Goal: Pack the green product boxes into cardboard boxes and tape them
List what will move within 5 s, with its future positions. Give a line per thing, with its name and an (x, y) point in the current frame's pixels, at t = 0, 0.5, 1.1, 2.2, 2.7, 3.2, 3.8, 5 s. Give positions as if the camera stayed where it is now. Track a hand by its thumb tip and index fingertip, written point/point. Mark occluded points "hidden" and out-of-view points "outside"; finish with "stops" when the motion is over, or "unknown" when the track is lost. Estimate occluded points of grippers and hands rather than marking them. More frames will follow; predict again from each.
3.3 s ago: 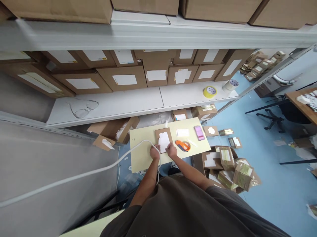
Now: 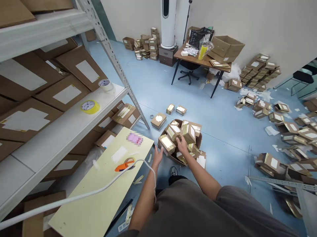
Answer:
orange and blue tape dispenser: (125, 165) (125, 165) (125, 165) (123, 165) (75, 192) (52, 207) (46, 183) (49, 149)
left hand: (163, 146)/(157, 144) (140, 153)/(137, 150) (77, 201)/(71, 195) (115, 188)/(113, 185) (45, 210)/(57, 200) unknown
right hand: (177, 137)/(178, 134) (155, 140)/(154, 136) (96, 173)/(94, 167) (121, 172)/(123, 166) (83, 196)/(85, 184) (52, 219)/(59, 203) (49, 191)/(58, 179) (58, 148)/(53, 144)

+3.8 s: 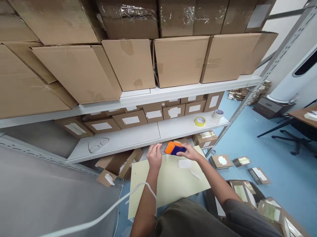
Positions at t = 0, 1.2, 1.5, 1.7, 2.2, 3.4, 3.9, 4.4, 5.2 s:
orange and blue tape dispenser: (175, 148) (172, 128) (171, 128) (175, 127) stops
green product box: hidden hidden hidden hidden outside outside outside (120, 219) (161, 178)
left hand: (159, 145)/(162, 145) (161, 148)/(153, 140) (157, 155)/(152, 148) (156, 160)/(154, 154) (139, 206)/(135, 200) outside outside (128, 225)/(119, 216) (162, 183)/(159, 174)
right hand: (175, 154)/(177, 151) (174, 130)/(174, 126) (172, 131)/(173, 126) (169, 136)/(167, 132) (150, 178)/(150, 180) outside outside (128, 220)/(125, 202) (164, 184)/(164, 173)

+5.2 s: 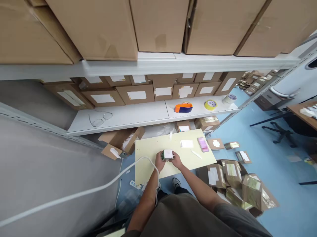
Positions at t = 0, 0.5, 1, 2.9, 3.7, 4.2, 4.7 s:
pink tumbler: hidden hidden hidden (167, 146) (169, 148) (169, 139) (169, 137)
right hand: (169, 160)/(168, 151) (167, 158)/(167, 148) (167, 160)/(168, 150) (169, 144)/(171, 138) (167, 141)/(168, 134) (167, 156)/(172, 129) (169, 152)/(174, 127)

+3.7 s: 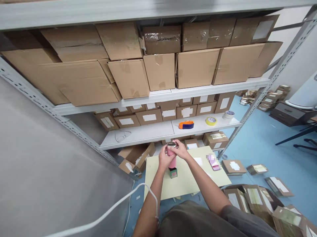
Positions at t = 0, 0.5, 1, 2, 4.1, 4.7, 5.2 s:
pink tumbler: (172, 155) (171, 146) (172, 145) (168, 150) hidden hidden hidden
left hand: (175, 153)/(169, 144) (174, 145)/(169, 136) (174, 143)/(171, 136) (167, 146)/(164, 138) unknown
right hand: (169, 148)/(171, 143) (170, 160)/(175, 139) (171, 157)/(176, 138) (175, 162)/(174, 148) (174, 166)/(175, 165) (174, 173)/(173, 168) (174, 174)/(173, 169)

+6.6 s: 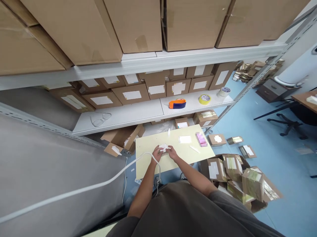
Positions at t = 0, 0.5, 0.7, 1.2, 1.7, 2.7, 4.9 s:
orange and blue tape dispenser: (177, 104) (177, 104) (177, 104) (177, 104) (177, 104) (175, 114) hidden
green product box: (163, 149) (148, 144) (144, 143) (141, 143) (146, 144) stops
left hand: (163, 151)/(163, 147) (146, 145)/(144, 141) (140, 144)/(138, 141) (139, 141)/(135, 137) (168, 134)/(169, 128) (165, 139)/(165, 133) (165, 158)/(163, 155)
right hand: (165, 150)/(167, 148) (146, 143)/(148, 142) unknown

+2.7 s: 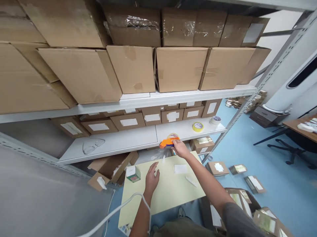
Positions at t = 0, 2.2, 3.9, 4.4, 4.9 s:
left hand: (157, 171)/(159, 163) (158, 194)/(155, 190) unknown

